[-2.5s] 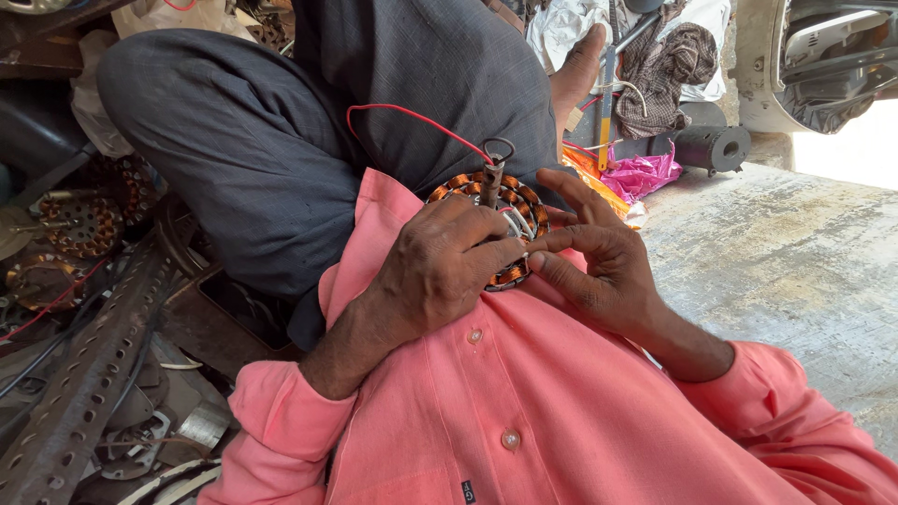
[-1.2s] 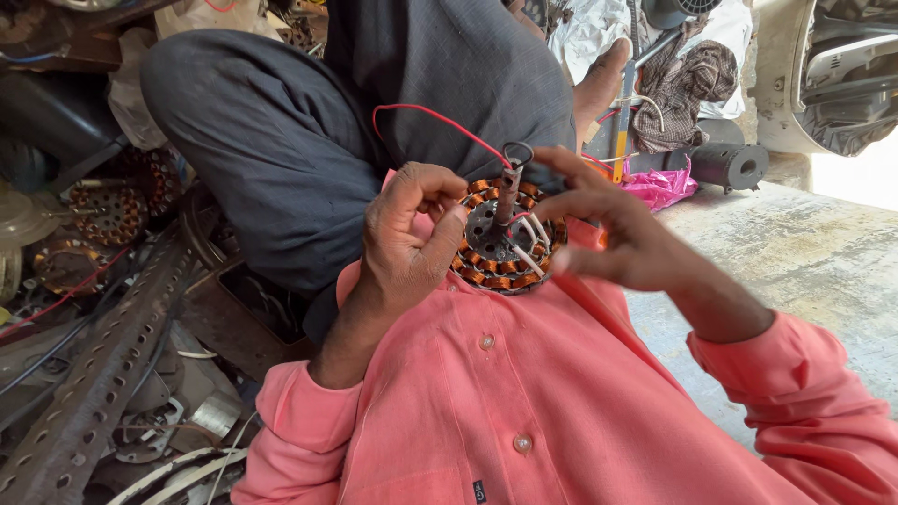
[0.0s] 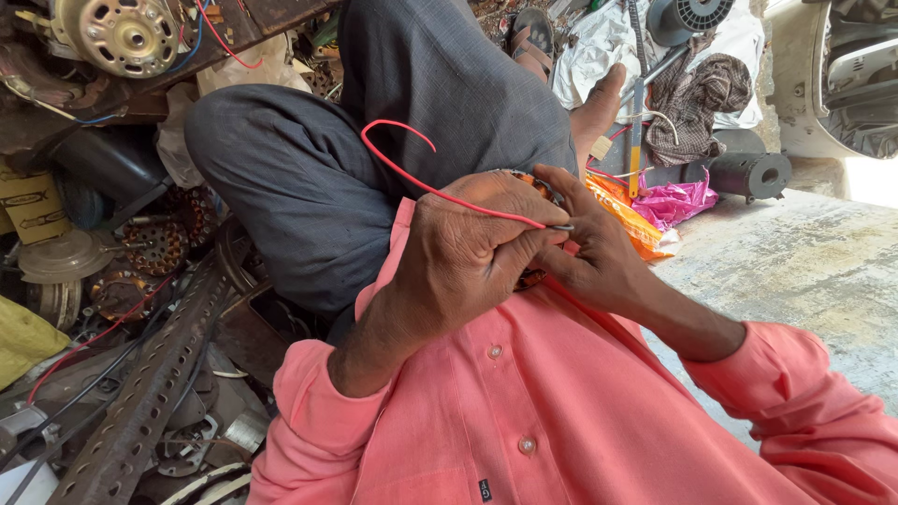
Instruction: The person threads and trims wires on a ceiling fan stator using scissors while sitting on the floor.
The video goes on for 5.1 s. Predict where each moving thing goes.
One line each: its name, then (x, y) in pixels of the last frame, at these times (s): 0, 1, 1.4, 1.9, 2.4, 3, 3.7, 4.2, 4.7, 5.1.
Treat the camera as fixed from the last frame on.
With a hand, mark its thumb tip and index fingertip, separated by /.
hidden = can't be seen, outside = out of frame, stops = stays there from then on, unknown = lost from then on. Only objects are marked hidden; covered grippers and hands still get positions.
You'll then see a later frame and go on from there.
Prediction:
copper-wound fan stator: (522, 210) (511, 221) (508, 216) (513, 212) (510, 211) (507, 222) (494, 206) (475, 194) (479, 212) (491, 221)
red lead wire: (421, 184) (388, 261) (426, 293) (422, 286) (406, 284) (356, 275) (370, 270) (368, 250) (324, 288) (337, 284)
grey-handled scissors: hidden hidden hidden hidden hidden hidden hidden hidden outside (599, 313)
left hand: (555, 229)/(552, 224) (525, 248)/(527, 232) (530, 248)/(523, 236) (529, 247)/(526, 232) (495, 262)/(505, 250) (510, 229)/(515, 216) (455, 249)/(450, 230) (475, 326)/(474, 293) (477, 247)/(471, 225) (489, 242)/(461, 205)
right hand: (531, 251)/(520, 225) (552, 247)/(553, 226) (544, 243)/(554, 228) (539, 257)/(549, 235) (543, 249)/(545, 230) (538, 259)/(540, 240) unknown

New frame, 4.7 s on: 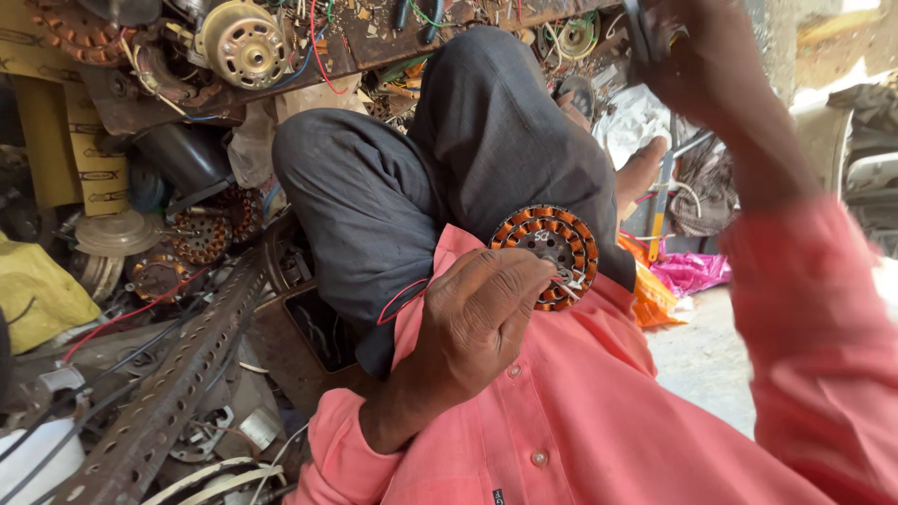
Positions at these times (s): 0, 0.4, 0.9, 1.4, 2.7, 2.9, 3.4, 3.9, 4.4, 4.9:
red lead wire: (400, 299) (408, 296) (408, 291) (397, 238) (557, 292) (553, 290) (468, 270) (444, 299) (392, 1) (392, 1)
grey-handled scissors: (643, 31) (635, 363) (591, 332) (599, 331) (634, 368) (619, 354) (592, 333) (675, 380) (693, 264) (669, 273)
left hand: (543, 284)/(544, 265) (552, 281)/(537, 245) (560, 292)/(540, 252) (572, 310)/(586, 296) (558, 306)/(555, 292) (566, 297)/(562, 282) (576, 293)/(571, 285) (453, 239)/(451, 227) outside (427, 97)/(423, 106)
right hand: (637, 64)/(653, 20) (678, 438)/(613, 364) (603, 401)/(574, 311) (645, 403)/(580, 344) (674, 447)/(611, 377) (659, 435)/(599, 362) (602, 413)/(574, 341) (684, 441)/(639, 366) (673, 342)/(647, 272) (634, 314)/(647, 258)

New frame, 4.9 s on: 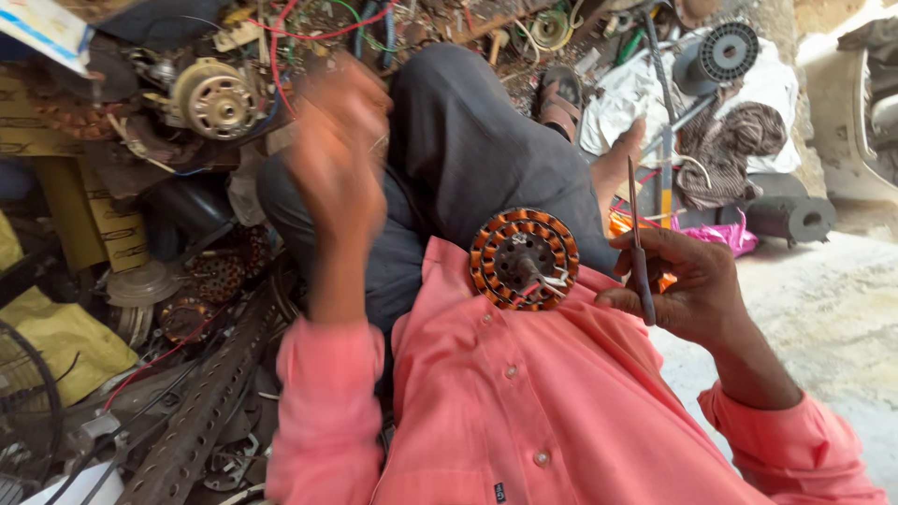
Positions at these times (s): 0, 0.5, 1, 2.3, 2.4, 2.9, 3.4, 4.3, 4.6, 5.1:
copper-wound fan stator: (523, 260) (521, 245) (511, 245) (509, 245) (509, 252) (509, 254) (501, 251) (492, 256) stops
grey-handled scissors: (638, 260) (625, 307) (613, 310) (664, 257) (644, 262) (617, 351) (578, 324) (577, 316) (575, 305) (699, 233)
left hand: (367, 120)/(366, 128) (554, 288)/(547, 273) (548, 280)/(543, 265) (550, 277)/(540, 275) (558, 294)/(541, 262) (522, 296)/(520, 283) (530, 287)/(535, 259) (537, 293)/(533, 282) (534, 295)/(539, 284) (539, 291)/(531, 268)
right hand: (608, 304)/(617, 247) (595, 349)/(600, 279) (588, 360)/(602, 288) (621, 304)/(626, 260) (613, 317)/(618, 260) (577, 380)/(597, 303) (558, 372)/(576, 302) (552, 358)/(573, 288) (552, 332)/(578, 289) (672, 263)/(659, 240)

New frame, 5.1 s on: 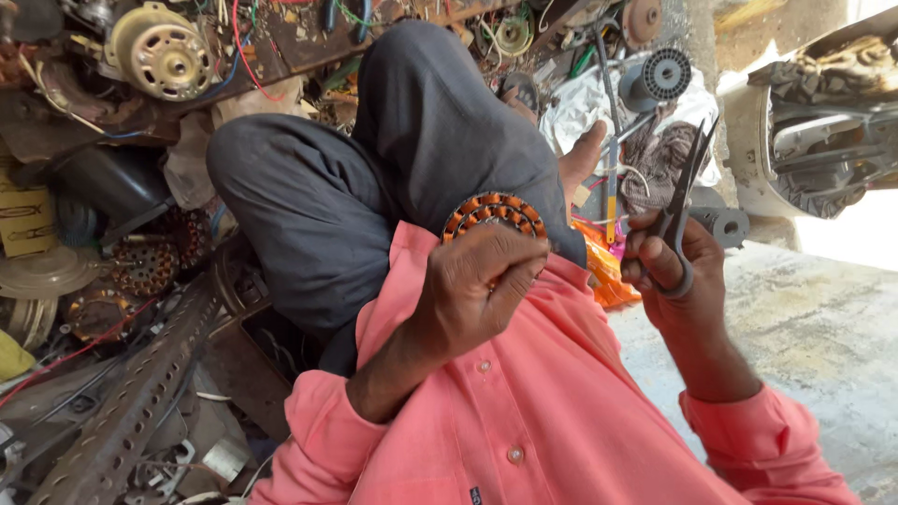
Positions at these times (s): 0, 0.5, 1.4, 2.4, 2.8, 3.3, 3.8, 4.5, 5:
copper-wound fan stator: (494, 230) (493, 233) (488, 232) (481, 231) (472, 254) (472, 254) (510, 244) (361, 161) (305, 128)
grey-handled scissors: (678, 217) (657, 242) (571, 298) (657, 215) (551, 271) (272, 16) (261, 10) (250, 5) (250, 5)
left hand: (539, 268)/(534, 244) (516, 283)/(525, 271) (537, 265)/(533, 252) (541, 275)/(527, 235) (592, 283)/(564, 228) (306, 46)/(292, 19) (347, 68)/(352, 50) (369, 173)/(364, 152) (289, 145)/(273, 112)
right hand: (655, 245)/(639, 226) (606, 295)/(617, 241) (547, 338)/(569, 278) (625, 268)/(630, 226) (534, 285)/(568, 248) (600, 221)/(609, 184) (538, 296)/(542, 272) (526, 228)/(534, 193) (428, 152)/(422, 124)

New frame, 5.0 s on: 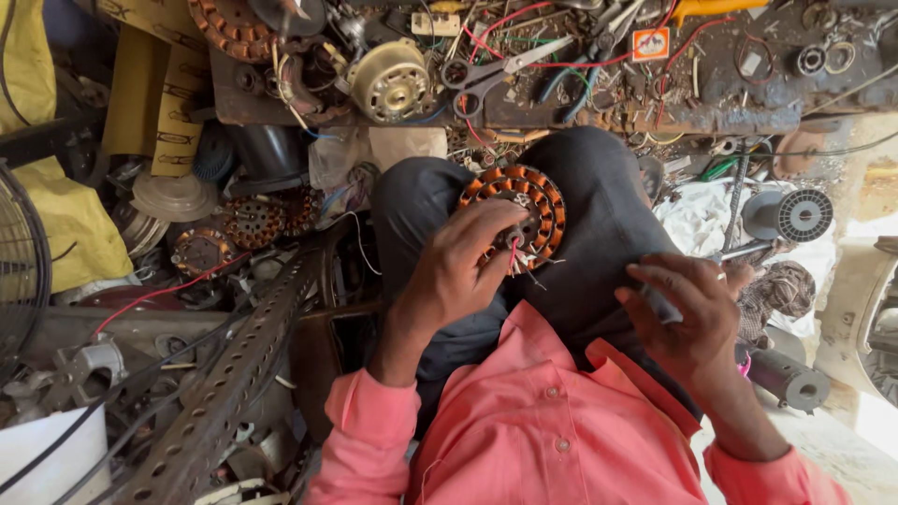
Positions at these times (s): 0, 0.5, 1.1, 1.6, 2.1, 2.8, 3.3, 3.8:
left hand: (506, 244)/(512, 214) (408, 219)/(400, 201) (416, 211)/(410, 194) (412, 204)/(408, 189) (421, 204)/(419, 190) outside outside outside
right hand: (624, 288)/(636, 265) (617, 143)/(625, 132) (793, 157)/(793, 142) (772, 101)/(773, 80) outside/(897, 24) (699, 136)/(700, 119) (597, 130)/(602, 105) outside

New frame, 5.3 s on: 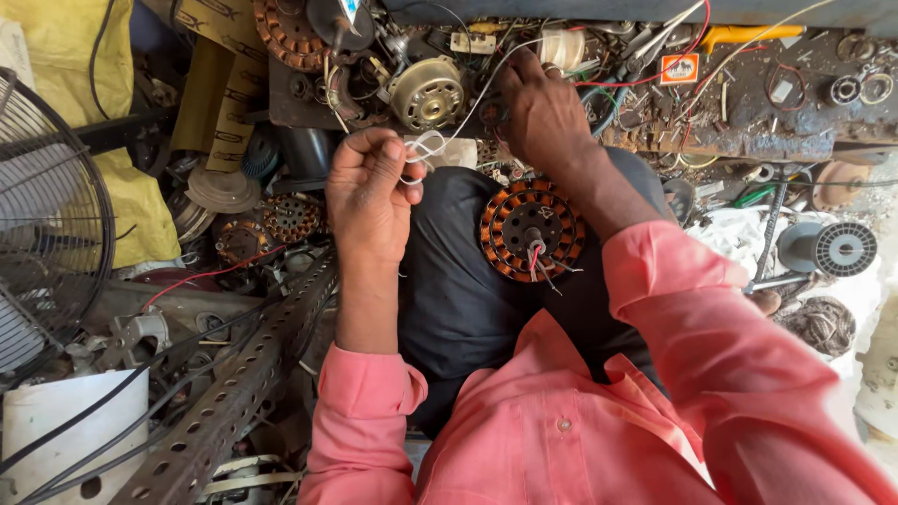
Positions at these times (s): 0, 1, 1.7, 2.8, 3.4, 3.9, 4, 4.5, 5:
grey-handled scissors: (494, 105) hidden (649, 278) (499, 298) (485, 273) (491, 259) (487, 259) (484, 251) (477, 251)
white tying string: (438, 140) (448, 247) (460, 250) (502, 176) (486, 161) (498, 160) (496, 162) (502, 170) (493, 174)
left hand: (393, 148)/(389, 138) (419, 343)/(409, 303) (410, 291)/(407, 279) (449, 233)/(458, 226) (444, 193)/(436, 173) (463, 218)/(462, 211) (465, 220)/(463, 213) (466, 232)/(471, 223) (470, 240)/(465, 241)
right hand: (511, 116)/(506, 75) (720, 196)/(713, 189) (654, 312)/(671, 266) (540, 352)/(481, 298) (533, 331)/(471, 276) (523, 318)/(473, 260) (520, 323)/(472, 263) (520, 308)/(467, 254) (491, 307)/(454, 247)

